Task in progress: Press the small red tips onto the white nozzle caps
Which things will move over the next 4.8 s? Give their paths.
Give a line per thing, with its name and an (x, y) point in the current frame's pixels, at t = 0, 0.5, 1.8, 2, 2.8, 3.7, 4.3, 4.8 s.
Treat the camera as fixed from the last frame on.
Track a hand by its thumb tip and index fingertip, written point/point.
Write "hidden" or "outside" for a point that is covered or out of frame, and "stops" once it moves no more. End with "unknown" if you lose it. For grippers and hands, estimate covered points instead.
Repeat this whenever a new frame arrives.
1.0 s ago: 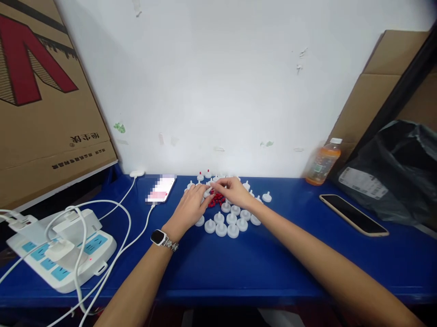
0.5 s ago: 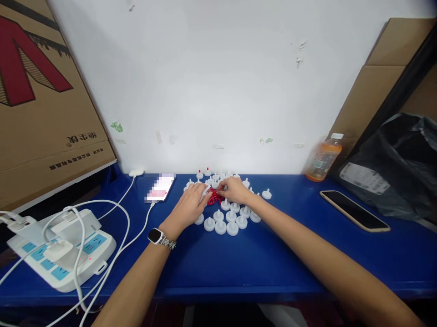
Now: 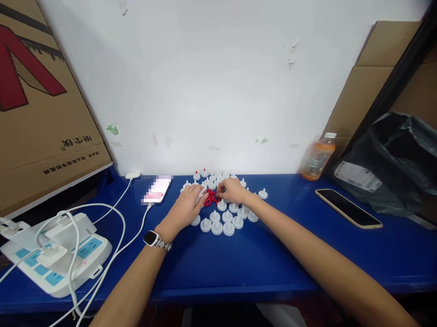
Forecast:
white nozzle cap: (203, 193) (209, 194) (209, 181) (205, 170) (203, 176) stops
small red tip: (216, 192) (215, 190) (211, 176) (207, 165) (203, 170) stops
white nozzle cap: hidden hidden hidden hidden (197, 199) (204, 193) (201, 195) (206, 193)
left hand: (208, 195)/(206, 195) (212, 198)/(209, 202) (210, 197)/(204, 178) (204, 194)/(203, 186) (205, 196)/(205, 197) (207, 197)/(208, 189) (206, 197)/(207, 190) (209, 196)/(211, 189)
right hand: (217, 194)/(219, 196) (213, 188)/(216, 191) (211, 176)/(215, 178) (209, 166)/(209, 166) (205, 173)/(203, 170) (211, 186)/(211, 191) (214, 198)/(215, 200) (213, 185)/(212, 187)

